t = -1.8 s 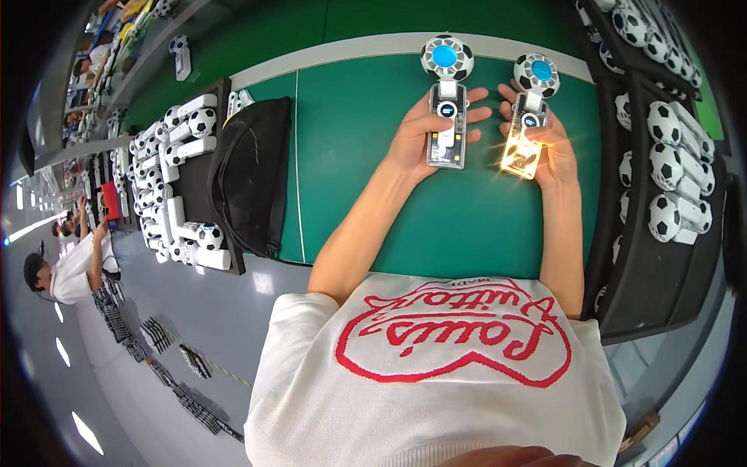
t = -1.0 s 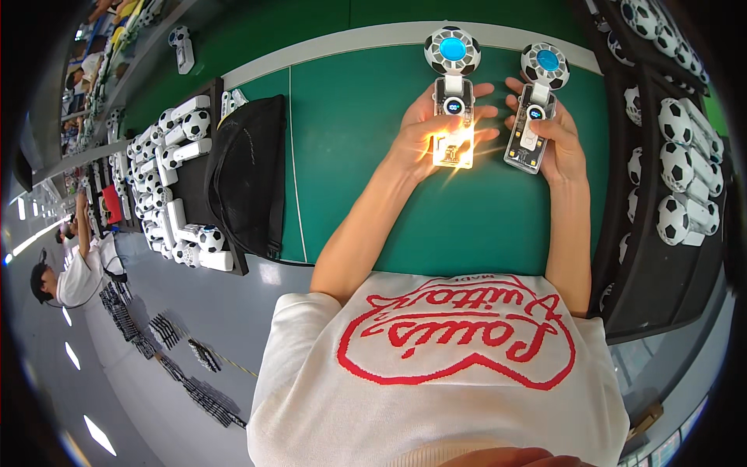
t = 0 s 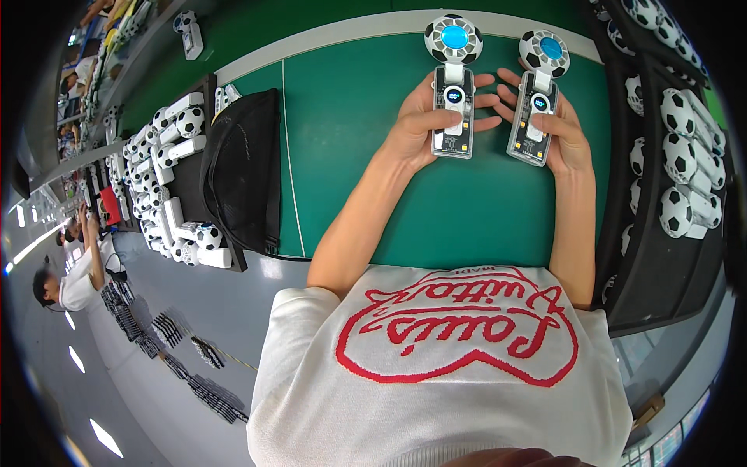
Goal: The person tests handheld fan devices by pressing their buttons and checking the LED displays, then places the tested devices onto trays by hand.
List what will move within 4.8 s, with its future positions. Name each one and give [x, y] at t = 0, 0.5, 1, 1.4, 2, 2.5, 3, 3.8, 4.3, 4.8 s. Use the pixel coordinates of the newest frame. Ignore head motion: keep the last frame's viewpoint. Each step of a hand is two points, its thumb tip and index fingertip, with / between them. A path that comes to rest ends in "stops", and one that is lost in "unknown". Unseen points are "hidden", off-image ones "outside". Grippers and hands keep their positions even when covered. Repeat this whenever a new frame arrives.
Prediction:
soccer-ball handheld fan: [453, 89] [453, 90] [453, 91] [455, 88] [453, 91] [451, 93] [553, 192] [688, 283] [671, 256] [673, 262]
soccer-ball handheld fan: [537, 98] [539, 98] [535, 97] [559, 119] [686, 266] [685, 231] [695, 243] stops
soccer-ball handheld fan: [189, 35] [189, 35] [189, 35] [189, 35] [189, 35] [189, 35] [189, 35] [189, 35] [189, 35] outside
left hand: [462, 113]/[464, 69] [463, 118]/[465, 72] [465, 123]/[471, 75] [463, 123]/[467, 72] [455, 121]/[463, 75] [453, 124]/[461, 78] [530, 232]/[570, 173] [582, 201]/[588, 191] [578, 194]/[584, 184] outside
right hand: [532, 116]/[516, 68] [534, 115]/[519, 71] [531, 116]/[518, 73] [562, 155]/[555, 95] [699, 265]/[700, 268] [696, 224]/[706, 249] [655, 297]/[687, 244] [678, 266]/[704, 269] [651, 246]/[679, 228] [657, 286]/[676, 279]

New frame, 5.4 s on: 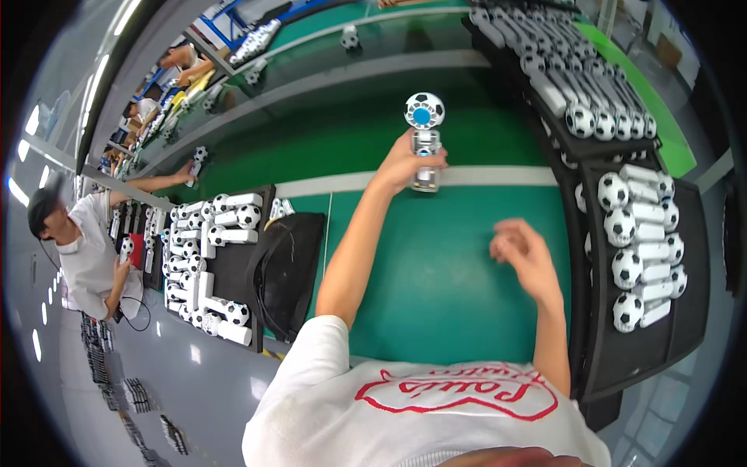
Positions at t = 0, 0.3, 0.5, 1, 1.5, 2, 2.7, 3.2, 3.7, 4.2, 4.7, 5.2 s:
soccer-ball handheld fan: [425, 141] [499, 226] [498, 237] [502, 234] [500, 238] [501, 248] [658, 326] [655, 324] stops
left hand: [442, 160]/[433, 139] [507, 250]/[501, 215] [507, 267]/[501, 229] [503, 271]/[498, 232] [504, 268]/[499, 231] [500, 279]/[503, 243] [478, 244]/[501, 257] [476, 236]/[500, 253] [472, 230]/[500, 250] [421, 188]/[449, 190] [418, 158]/[439, 156] [410, 160]/[429, 155]
right hand: [500, 240]/[497, 227] [506, 191]/[497, 187] [503, 198]/[491, 197] [499, 203]/[493, 196] [504, 202]/[493, 198] [498, 232]/[516, 212] [687, 306]/[682, 316] [683, 320]/[684, 322] [536, 279]/[530, 290] [494, 155]/[487, 177] [463, 153]/[458, 147] [432, 192]/[434, 158]

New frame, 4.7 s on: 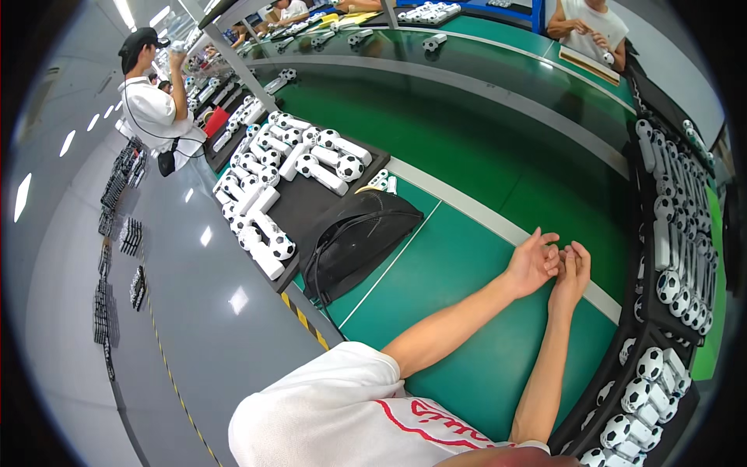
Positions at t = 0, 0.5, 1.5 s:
right hand: [570, 251]/[569, 242] [527, 266]/[547, 239] [582, 268]/[612, 221]

